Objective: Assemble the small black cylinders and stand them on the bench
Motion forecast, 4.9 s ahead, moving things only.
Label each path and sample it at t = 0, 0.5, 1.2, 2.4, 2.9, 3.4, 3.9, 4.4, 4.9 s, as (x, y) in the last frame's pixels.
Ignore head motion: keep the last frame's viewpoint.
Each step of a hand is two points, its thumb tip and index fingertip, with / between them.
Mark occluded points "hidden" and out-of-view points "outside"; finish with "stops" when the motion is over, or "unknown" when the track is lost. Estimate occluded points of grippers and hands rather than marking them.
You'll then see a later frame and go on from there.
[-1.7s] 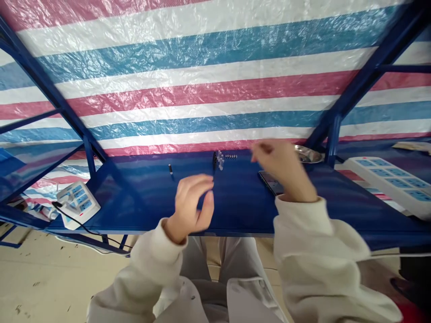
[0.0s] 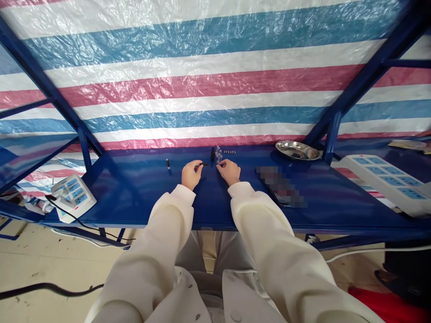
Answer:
small black cylinder: (199, 166) (199, 167) (200, 165) (203, 169) (202, 170) (206, 170) (206, 171) (197, 167) (181, 163)
small clear tube: (219, 162) (211, 166) (212, 167) (211, 171) (208, 170) hidden hidden hidden hidden
left hand: (201, 166)/(203, 162) (201, 167)/(203, 164) (202, 165)/(203, 163) (210, 170)/(208, 169) (206, 169)/(206, 169) (203, 165)/(208, 170) (203, 163)/(206, 165) (142, 163)/(148, 164) (146, 169)/(148, 168)
right hand: (218, 165)/(220, 165) (212, 171)/(212, 172) (214, 171)/(216, 173) (215, 173)/(213, 173) (211, 172)/(210, 174) (209, 173)/(209, 174) (207, 175)/(206, 174) (196, 172)/(197, 173) (182, 169)/(183, 169)

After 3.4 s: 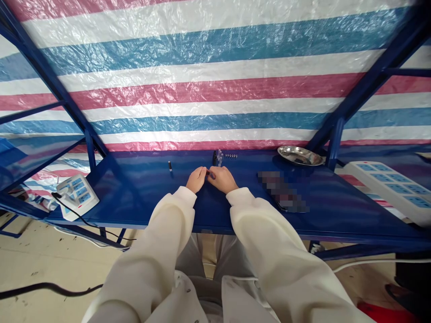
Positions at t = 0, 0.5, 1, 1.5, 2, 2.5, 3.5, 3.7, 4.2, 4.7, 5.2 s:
small black cylinder: (207, 172) (208, 173) (199, 170) (183, 166) (176, 167) stops
small black cylinder: hidden hidden hidden hidden hidden hidden hidden hidden (214, 159) (201, 165) (200, 164)
small clear tube: hidden hidden hidden hidden hidden hidden hidden (219, 163) (219, 163) (212, 166) (208, 168)
left hand: (205, 167)/(210, 173) (205, 166)/(208, 168) (145, 164)/(151, 165) (148, 170)/(151, 169) (150, 170)/(152, 169) (149, 168)/(152, 169) (214, 166)/(215, 154) (215, 165)/(216, 156) (212, 162)/(212, 164) (203, 166)/(204, 165) (202, 164)/(202, 163)
right hand: (211, 176)/(210, 177) (208, 177)/(208, 176) (197, 174)/(199, 175) (184, 172)/(186, 172) (178, 173)/(180, 172) (177, 173)/(178, 171) (219, 167)/(224, 166) (218, 166)/(222, 166) (219, 166)/(220, 167) (214, 171)/(213, 172) (209, 175)/(210, 176)

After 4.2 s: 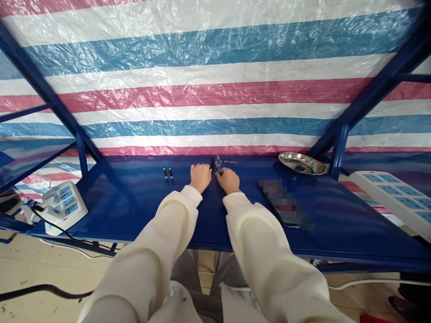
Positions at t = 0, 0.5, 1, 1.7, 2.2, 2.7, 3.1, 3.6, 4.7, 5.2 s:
small black cylinder: (211, 166) (197, 174) (196, 173) (198, 176) (200, 179) (203, 181) (202, 180) (202, 181) (178, 174) (176, 173)
small clear tube: (217, 170) (210, 173) (206, 175) (206, 175) (206, 179) hidden hidden hidden hidden hidden
left hand: (210, 170)/(210, 171) (200, 174)/(201, 172) (199, 172)/(199, 171) (199, 174)/(199, 174) (204, 178)/(203, 179) (203, 178)/(202, 180) (201, 174)/(201, 175) (199, 177)/(201, 178) (155, 174)/(160, 173) (157, 173)/(162, 173)
right hand: (217, 173)/(219, 173) (211, 179)/(211, 179) (207, 183)/(208, 183) (208, 183)/(209, 184) (208, 182)/(208, 183) (204, 182)/(207, 184) (204, 182)/(206, 182) (204, 183)/(205, 183) (179, 179)/(181, 179) (180, 179)/(181, 176)

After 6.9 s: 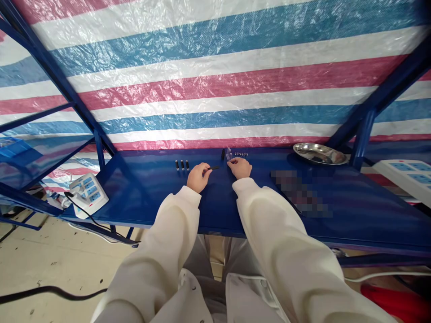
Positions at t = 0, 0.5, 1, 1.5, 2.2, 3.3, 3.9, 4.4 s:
small black cylinder: (207, 170) (206, 168) (209, 173) (212, 174) (213, 172) (194, 165) stops
small clear tube: (228, 159) (217, 168) (217, 172) hidden hidden hidden hidden hidden
left hand: (212, 172)/(212, 170) (208, 169)/(208, 166) (213, 174)/(213, 172) (211, 176)/(212, 175) (212, 174)/(211, 171) (176, 161)/(179, 163) (194, 161)/(196, 164) (214, 175)/(217, 177)
right hand: (229, 163)/(229, 164) (219, 174)/(218, 175) (220, 175)/(219, 176) (218, 176)/(219, 178) (213, 176)/(214, 178) (194, 171)/(196, 172) (221, 165)/(222, 167) (226, 161)/(229, 159)

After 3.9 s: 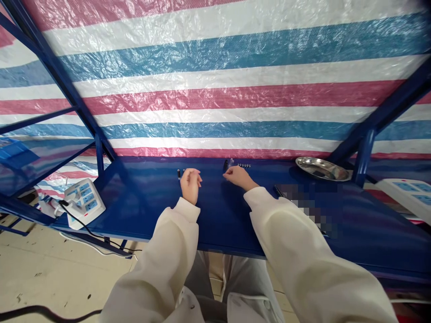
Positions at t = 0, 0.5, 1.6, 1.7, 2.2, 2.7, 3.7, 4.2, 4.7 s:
small clear tube: hidden (230, 167) (240, 163) (240, 162) (227, 167) (221, 172) (221, 177) hidden hidden
left hand: (197, 171)/(200, 174) (217, 186)/(221, 188) (227, 172)/(228, 161) (226, 170)/(227, 165) (215, 172)/(215, 173) (210, 174)/(211, 174) (219, 179)/(219, 176) (220, 181)/(220, 179) (193, 166)/(197, 167)
right hand: (224, 175)/(224, 177) (229, 170)/(231, 169) (236, 168)/(237, 171) (235, 168)/(236, 171) (228, 173)/(229, 175) (224, 178)/(225, 180) (221, 181)/(221, 181) (219, 183)/(221, 185) (212, 184)/(215, 185)

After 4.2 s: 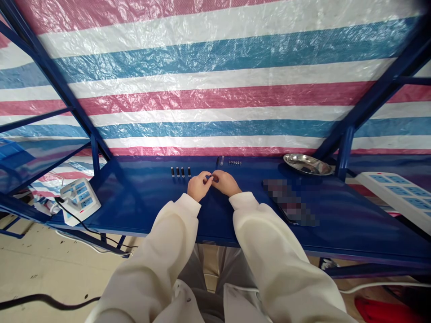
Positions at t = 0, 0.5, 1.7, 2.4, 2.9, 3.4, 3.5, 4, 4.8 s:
small black cylinder: (209, 177) (205, 176) hidden (196, 169) stops
small black cylinder: (218, 161) (218, 161) (218, 161) (216, 162) (213, 171) (210, 178) (209, 178) (204, 173) (203, 173)
small clear tube: (222, 160) (222, 160) (222, 160) (218, 161) (216, 170) (215, 179) (216, 179) (212, 172) (212, 172)
left hand: (211, 178)/(212, 176) (185, 163)/(189, 164) (197, 168)/(202, 173) (205, 173)/(210, 178) (212, 178)/(214, 167) (209, 180)/(214, 176) (207, 179)/(212, 175) (206, 174)/(208, 171) (207, 174)/(207, 171)
right hand: (212, 180)/(213, 182) (204, 181)/(207, 182) (221, 170)/(224, 167) (217, 164)/(219, 164) (214, 173)/(215, 175) (213, 181)/(212, 181) (214, 181)/(211, 179) (215, 177)/(213, 177) (216, 175)/(213, 174)

